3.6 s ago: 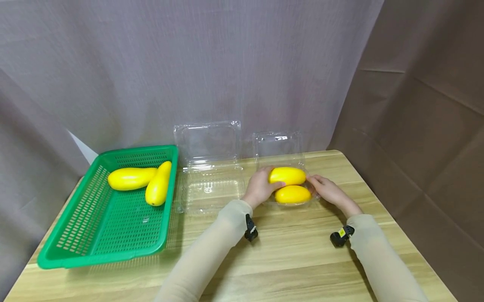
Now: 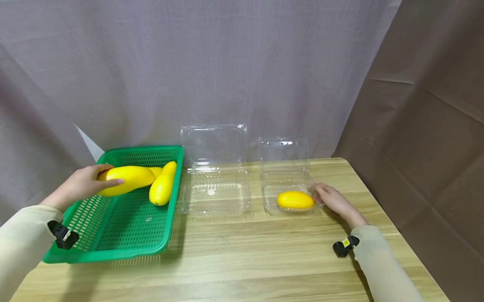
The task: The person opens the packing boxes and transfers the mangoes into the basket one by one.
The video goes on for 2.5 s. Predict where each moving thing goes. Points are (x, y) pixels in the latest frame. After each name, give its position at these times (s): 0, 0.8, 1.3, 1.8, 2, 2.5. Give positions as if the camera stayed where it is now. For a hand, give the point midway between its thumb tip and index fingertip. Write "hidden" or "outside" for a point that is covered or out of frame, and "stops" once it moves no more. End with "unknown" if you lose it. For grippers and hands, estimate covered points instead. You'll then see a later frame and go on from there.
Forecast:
large yellow mango: (126, 180) (123, 192) (123, 196) stops
left hand: (129, 174) (130, 186) (129, 192) (131, 189) (137, 177) (173, 156)

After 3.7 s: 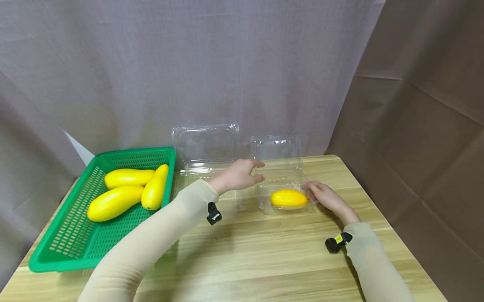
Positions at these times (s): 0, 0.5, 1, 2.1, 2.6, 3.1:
small orange-yellow mango: (289, 199) (289, 199) (290, 199) (291, 198) (286, 197) (259, 188)
left hand: (273, 170) (285, 181) (299, 193) (302, 203) (297, 199) (271, 191)

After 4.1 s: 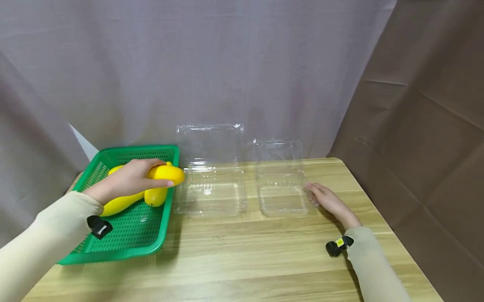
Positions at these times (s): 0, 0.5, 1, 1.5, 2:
small orange-yellow mango: (166, 176) (136, 189) (136, 209) (137, 223) (137, 222)
left hand: (179, 176) (150, 190) (151, 211) (149, 225) (149, 223)

